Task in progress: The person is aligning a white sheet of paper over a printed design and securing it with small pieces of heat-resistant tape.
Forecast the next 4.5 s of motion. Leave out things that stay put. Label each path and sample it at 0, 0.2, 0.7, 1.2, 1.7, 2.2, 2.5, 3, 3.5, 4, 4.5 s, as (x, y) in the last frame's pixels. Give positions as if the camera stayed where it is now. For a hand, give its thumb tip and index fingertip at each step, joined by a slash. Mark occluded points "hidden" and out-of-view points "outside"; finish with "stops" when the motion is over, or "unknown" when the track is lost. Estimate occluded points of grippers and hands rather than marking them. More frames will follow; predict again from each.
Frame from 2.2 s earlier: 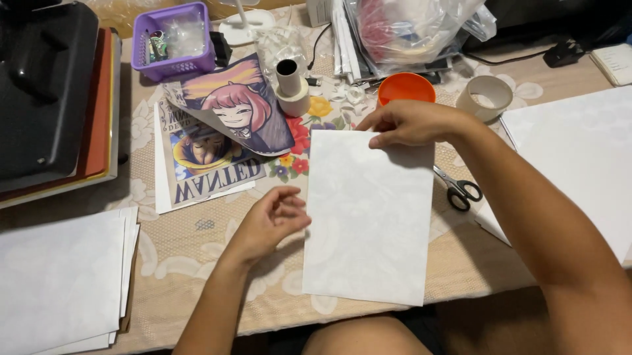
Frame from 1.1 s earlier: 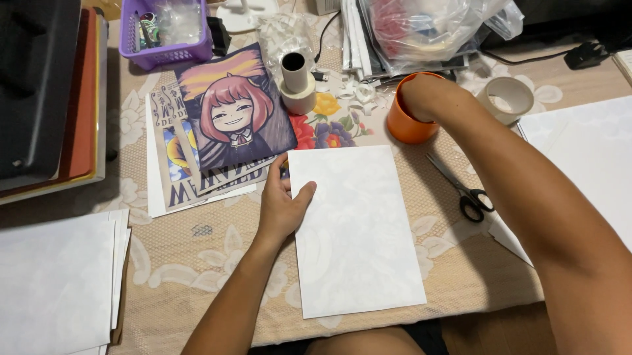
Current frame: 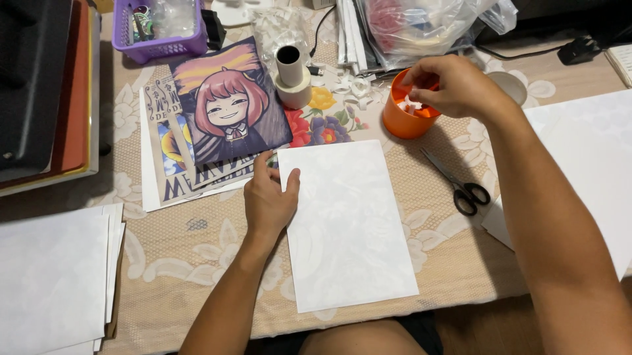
small white tape strip: (408, 101) (413, 98) (361, 153) (367, 157) (368, 157) (394, 142) (386, 152) (390, 144) (387, 146) (402, 141) (400, 141)
left hand: (295, 172)/(272, 154) (295, 173)/(273, 156) (352, 170)/(355, 162) (366, 160)/(369, 161) (369, 161)/(370, 164) (339, 103)/(341, 106) (338, 102)/(335, 116) (335, 190)/(321, 153) (336, 193)/(323, 150) (309, 161)/(304, 144) (293, 149)/(292, 142)
right hand: (413, 93)/(406, 88) (410, 94)/(411, 78) (371, 141)/(371, 136) (373, 160)/(372, 146) (372, 162)/(371, 152) (402, 132)/(400, 138) (392, 145)/(392, 156) (395, 135)/(390, 154) (394, 134)/(386, 151) (406, 132)/(390, 145) (410, 129)/(396, 136)

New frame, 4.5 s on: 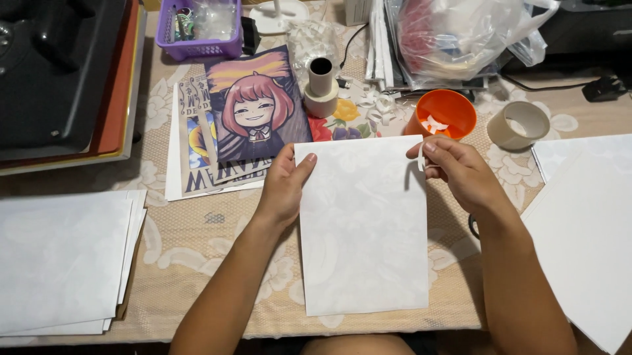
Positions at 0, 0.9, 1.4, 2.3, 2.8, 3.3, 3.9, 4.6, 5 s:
white paper sheets with faint print showing through: (363, 225) (365, 227) (365, 227) (368, 228) (368, 229) (367, 228) (366, 229) (363, 230) (357, 237)
small white tape strip: (421, 158) (332, 133) (336, 135) (344, 137) (347, 138) (347, 147) (345, 149) hidden hidden
left hand: (317, 154)/(316, 148) (316, 153)/(319, 149) (316, 152)/(318, 150) (315, 152)/(317, 150) (315, 152)/(317, 149) (314, 154)/(317, 149) (315, 153)/(318, 149) (314, 157)/(315, 156) (310, 164)/(301, 153)
right hand: (432, 147)/(417, 152) (329, 124)/(329, 127) (335, 126)/(336, 134) (347, 128)/(342, 132) (349, 128)/(344, 132) (347, 141)/(339, 126) (348, 154)/(338, 139) (379, 93)/(377, 84) (455, 116)/(442, 116)

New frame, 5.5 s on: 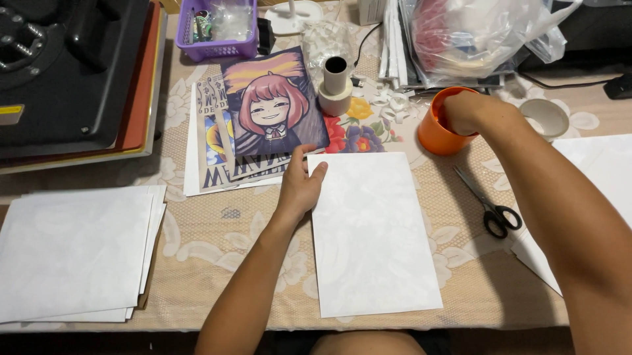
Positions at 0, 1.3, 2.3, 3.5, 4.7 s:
small white tape strip: hidden (440, 104) (371, 188) (375, 182) (415, 169)
left hand: (320, 166)/(312, 151) (331, 169)/(319, 156) (364, 191)/(366, 193) (362, 185)/(365, 189) (371, 192)/(354, 157)
right hand: (459, 128)/(455, 124) (444, 107)/(451, 105) (379, 184)/(370, 181) (386, 176)/(386, 174) (415, 155)/(414, 153)

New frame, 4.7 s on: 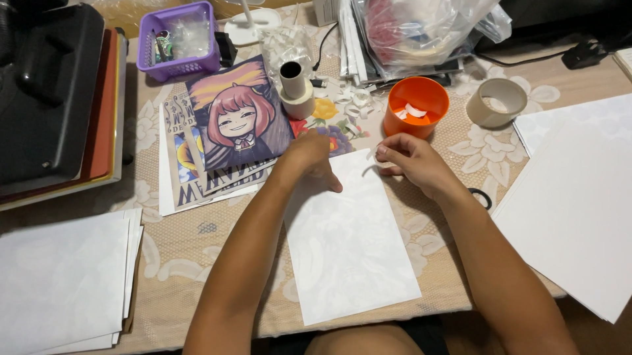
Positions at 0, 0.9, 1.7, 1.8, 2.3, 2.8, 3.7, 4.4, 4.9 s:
small white tape strip: (380, 164) (374, 137) (364, 135) (364, 135) (363, 135) (362, 141) (361, 141) hidden hidden
left hand: (341, 191)/(324, 157) (344, 167)/(341, 151) (348, 162)/(350, 144) (351, 151)/(354, 142) (353, 148)/(356, 138) (356, 148)/(355, 143) (356, 146)/(354, 145) (322, 162)/(329, 150) (325, 162)/(326, 145)
right hand: (378, 150)/(379, 147) (379, 137)/(381, 126) (365, 131)/(361, 131) (366, 130)/(361, 130) (371, 135)/(367, 137) (372, 140)/(362, 137) (370, 151)/(352, 123) (378, 148)/(364, 133) (378, 149)/(363, 127)

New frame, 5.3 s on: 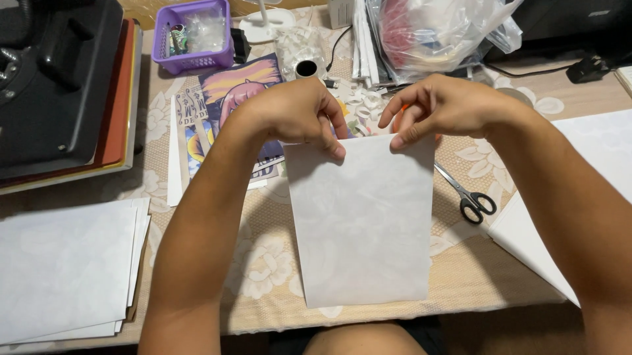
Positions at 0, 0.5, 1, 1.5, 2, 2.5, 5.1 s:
white paper sheets with faint print showing through: (361, 219) (303, 118) (373, 119) (402, 163) (342, 193) (78, 232) (61, 275)
left hand: (339, 160)/(341, 141) (242, 87)/(233, 62) (290, 200)/(272, 170) (289, 258)/(312, 212) (296, 234)/(292, 203) (80, 303)/(11, 307) (244, 171)/(224, 162)
right hand: (396, 147)/(384, 127) (468, 116)/(443, 104) (433, 161)/(444, 193) (444, 164)/(440, 127) (404, 186)/(394, 161) (414, 191)/(409, 180) unknown

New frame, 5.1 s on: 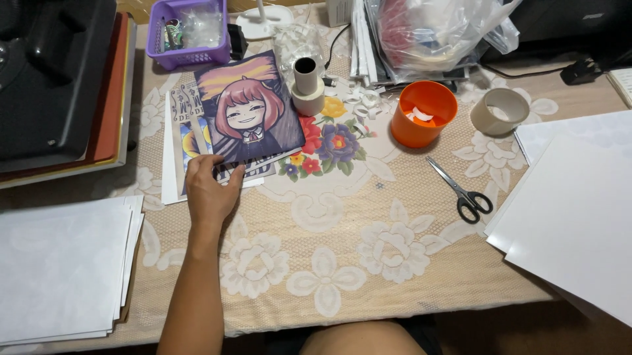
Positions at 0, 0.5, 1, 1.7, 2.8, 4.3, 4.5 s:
pink-haired anime girl print: (248, 110) (249, 109) (250, 110) (248, 111) (249, 182) (382, 222) (400, 206)
glossy blank white sheet: hidden hidden (470, 160) (371, 214) (351, 236) (371, 233) (380, 207)
left hand: (242, 168)/(222, 159) (229, 164)/(216, 155) (221, 158)/(203, 145) (218, 156)/(205, 146) (300, 240)/(285, 234) (302, 187)/(290, 176) (306, 174)/(306, 168)

